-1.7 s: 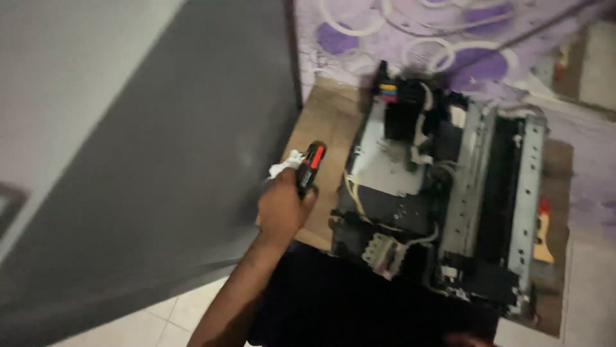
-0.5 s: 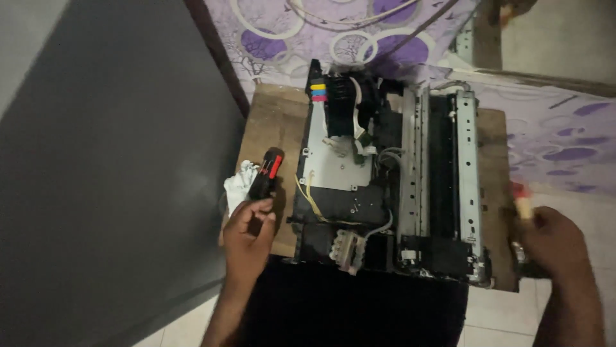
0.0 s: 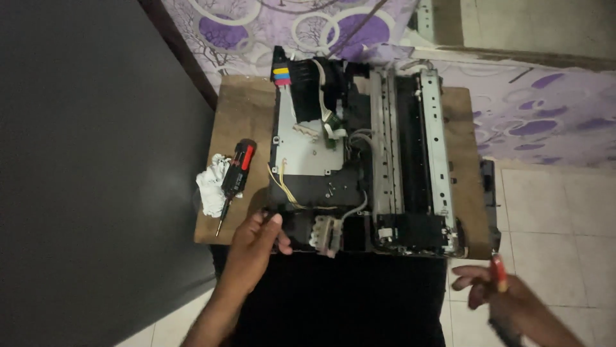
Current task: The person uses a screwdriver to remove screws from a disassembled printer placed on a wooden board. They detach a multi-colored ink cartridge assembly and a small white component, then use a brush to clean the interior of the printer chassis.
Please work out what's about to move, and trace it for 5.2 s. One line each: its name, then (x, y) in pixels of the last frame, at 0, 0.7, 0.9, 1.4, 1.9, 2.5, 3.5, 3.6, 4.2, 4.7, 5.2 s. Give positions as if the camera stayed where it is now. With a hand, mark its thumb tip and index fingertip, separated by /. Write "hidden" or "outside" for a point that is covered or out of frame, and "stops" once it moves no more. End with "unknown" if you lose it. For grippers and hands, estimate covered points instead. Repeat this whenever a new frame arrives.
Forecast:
wooden paintbrush with red tip: (501, 298) (494, 306) (498, 305) (469, 313) (470, 311) (524, 298) (531, 246) (523, 238) (503, 229) (559, 234) (405, 208)
disassembled printer chassis: (359, 162) (406, 194) (413, 186) (410, 185) (409, 192) (413, 207) (404, 198) (397, 197) (374, 185) stops
left hand: (278, 218)/(283, 234) (364, 321)/(362, 330) (376, 332)/(361, 328) (281, 170)/(263, 139) (288, 179)/(293, 147) (293, 252)/(288, 228) (290, 276)/(285, 259) (287, 276)/(281, 257) (276, 265)/(268, 246) (284, 260)/(272, 242) (283, 269)/(272, 240)
right hand: (481, 284)/(460, 279) (488, 282)/(483, 269) (488, 280)/(493, 264) (441, 303)/(459, 286) (444, 304)/(460, 275) (500, 278)/(493, 268) (499, 239)/(508, 250) (493, 234)/(497, 242) (480, 222)/(484, 225) (520, 211)/(512, 212) (381, 217)/(385, 190)

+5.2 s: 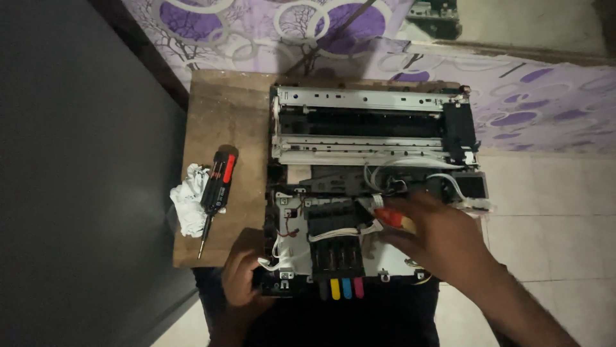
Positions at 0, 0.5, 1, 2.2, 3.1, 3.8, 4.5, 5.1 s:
wooden paintbrush with red tip: (409, 225) (403, 224) (406, 225) (414, 231) (399, 242) (434, 236) (456, 240) (553, 275)
right hand: (385, 237)/(387, 206) (382, 230)/(385, 210) (401, 235)/(401, 223) (398, 239)/(405, 224) (394, 253)/(387, 245) (416, 246)/(411, 243) (434, 254)/(431, 251) (524, 250)/(508, 239)

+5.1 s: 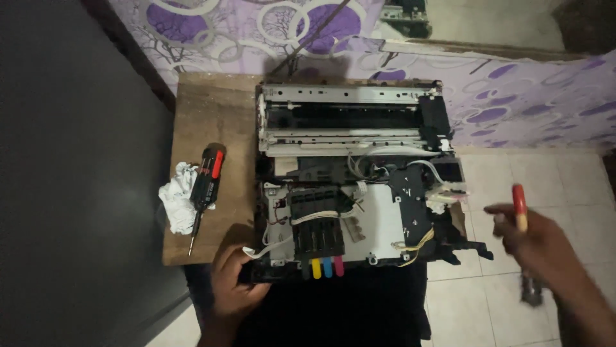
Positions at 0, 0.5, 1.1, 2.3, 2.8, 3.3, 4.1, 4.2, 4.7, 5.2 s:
wooden paintbrush with red tip: (525, 243) (492, 278) (492, 225) (469, 119) (411, 137) (237, 110) (252, 127) stops
disassembled printer chassis: (356, 180) (360, 196) (357, 196) (363, 193) (364, 184) stops
black printer carriage: (434, 117) (434, 117) (434, 117) (434, 117) (434, 117) (337, 85) (329, 106) (322, 128) (313, 182) (312, 180)
left hand: (265, 273)/(256, 257) (286, 304)/(282, 283) (312, 335)/(316, 310) (373, 342)/(415, 316) (283, 276)/(282, 202) (229, 124)/(223, 107) (239, 158)/(231, 134) (245, 206)/(231, 185) (315, 270)/(296, 230) (319, 263)/(286, 214)
right hand: (497, 223)/(483, 215) (515, 246)/(482, 230) (516, 200)/(482, 190) (466, 100)/(446, 105) (425, 146)/(403, 139) (334, 97)/(337, 71) (337, 105)/(343, 95) (334, 124)/(337, 118) (334, 159)/(324, 150) (371, 81)/(364, 74)

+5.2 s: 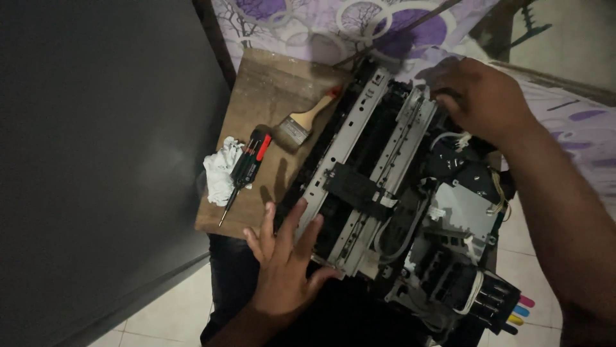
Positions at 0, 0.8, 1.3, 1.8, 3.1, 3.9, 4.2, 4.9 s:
left hand: (340, 270)/(321, 217) (339, 271)/(321, 215) (339, 268)/(319, 215) (338, 272)/(326, 218) (332, 280)/(315, 236) (332, 288)/(332, 284) (329, 282)/(332, 287) (327, 295)/(326, 294)
right hand: (439, 100)/(433, 91) (433, 89)/(421, 87) (432, 86)/(423, 85) (445, 92)/(417, 80) (354, 243)/(357, 238) (372, 338)/(352, 314) outside/(384, 331) outside

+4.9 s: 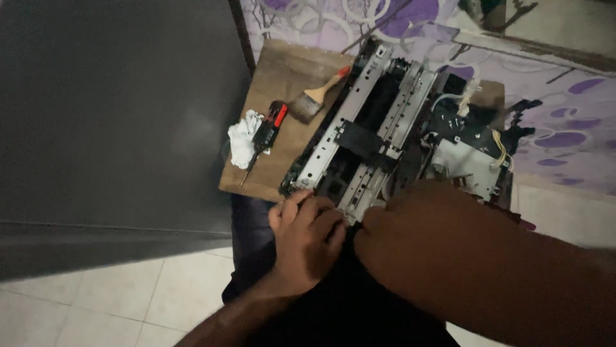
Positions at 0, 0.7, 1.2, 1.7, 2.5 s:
left hand: (341, 219)/(340, 218) (331, 218)/(334, 209) (381, 215)/(381, 213) (401, 229)/(399, 232) (306, 167)/(300, 151)
right hand: (398, 256)/(399, 263) (376, 208)/(404, 220) (514, 146)/(503, 145) (473, 143)/(458, 122) (581, 204)/(550, 168)

